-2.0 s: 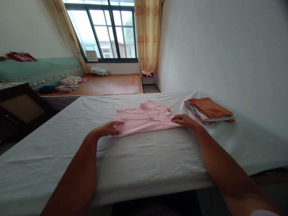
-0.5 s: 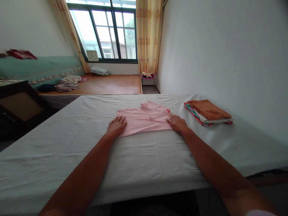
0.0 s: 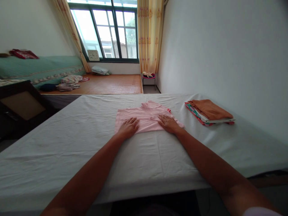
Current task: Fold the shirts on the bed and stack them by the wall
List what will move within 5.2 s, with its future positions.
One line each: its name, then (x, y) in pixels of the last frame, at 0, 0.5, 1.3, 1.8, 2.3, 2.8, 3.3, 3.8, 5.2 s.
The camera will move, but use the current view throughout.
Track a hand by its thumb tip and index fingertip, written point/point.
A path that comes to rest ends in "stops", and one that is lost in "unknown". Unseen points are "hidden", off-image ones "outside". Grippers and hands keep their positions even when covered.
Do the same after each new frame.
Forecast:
left hand: (139, 126)/(139, 120) (127, 122)/(126, 117) (129, 123)/(129, 118) (147, 137)/(152, 130) (145, 135)/(150, 130) (129, 123)/(129, 118) (125, 121)/(127, 117) (123, 118)/(120, 111) (131, 124)/(132, 118)
right hand: (159, 121)/(158, 116) (167, 119)/(167, 115) (168, 120)/(168, 115) (160, 123)/(158, 119) (170, 118)/(170, 114) (169, 117)/(170, 116) (156, 108)/(158, 105) unknown

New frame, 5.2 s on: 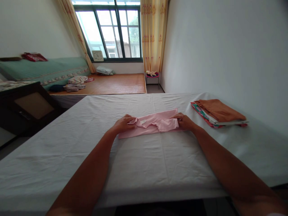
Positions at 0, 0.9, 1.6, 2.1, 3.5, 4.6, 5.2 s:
left hand: (134, 125)/(136, 119) (122, 114)/(122, 113) (129, 123)/(129, 119) (125, 125)/(130, 119) (131, 123)/(133, 124) unknown
right hand: (175, 121)/(170, 120) (174, 104)/(171, 107) (175, 120)/(173, 117) (174, 113)/(171, 112) (163, 119)/(161, 122) (154, 127)/(148, 124) (165, 120)/(163, 116)

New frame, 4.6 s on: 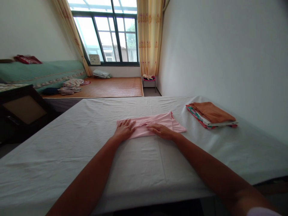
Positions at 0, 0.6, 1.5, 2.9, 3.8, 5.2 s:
pink shirt: (147, 126) (145, 126) (145, 125) (170, 124) (161, 122) (162, 122)
right hand: (151, 129)/(145, 127) (161, 123)/(160, 118) (169, 121)/(167, 117) (175, 110)/(169, 114) (161, 122)/(159, 118) (170, 119)/(172, 114)

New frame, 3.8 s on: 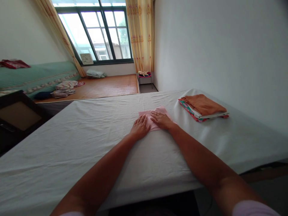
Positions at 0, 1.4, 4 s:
pink shirt: (152, 119) (153, 119) (203, 101)
right hand: (152, 119)/(150, 115) (161, 115)/(163, 110) (215, 108)/(217, 105)

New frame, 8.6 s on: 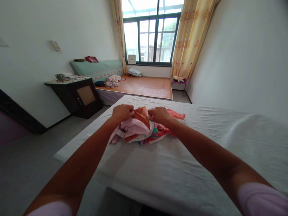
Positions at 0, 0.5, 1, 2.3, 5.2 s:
pink shirt: (130, 128) (107, 126) stops
rust-orange shirt: (141, 116) (123, 108) (134, 119) (142, 111) (142, 111)
white shirt: (149, 125) (156, 114) (164, 115) (165, 115) (142, 101)
green and pink striped shirt: (151, 136) (151, 136) (151, 136) (130, 112) (144, 129)
left hand: (132, 112)/(131, 112) (111, 97)/(109, 96) (136, 120)/(135, 120) (116, 91)/(116, 91) (126, 111)/(125, 109)
right hand: (151, 116)/(150, 115) (164, 90)/(164, 90) (164, 102)/(163, 99) (159, 132)/(158, 132) (167, 115)/(167, 114)

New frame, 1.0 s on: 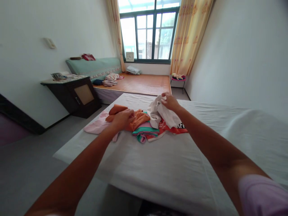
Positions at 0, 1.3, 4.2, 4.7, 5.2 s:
pink shirt: (99, 125) (99, 125) (99, 125) (121, 104) (229, 125)
rust-orange shirt: (133, 118) (140, 109) stops
white shirt: (163, 113) (164, 113) (140, 99) stops
green and pink striped shirt: (145, 132) (127, 110) (143, 127) stops
left hand: (135, 118)/(133, 118) (114, 89)/(113, 89) (124, 109)/(123, 107) (106, 93)/(105, 95) (189, 134)/(187, 134)
right hand: (162, 100)/(161, 96) (158, 129)/(157, 130) (166, 113)/(165, 112) (177, 123)/(173, 123) (213, 121)/(208, 121)

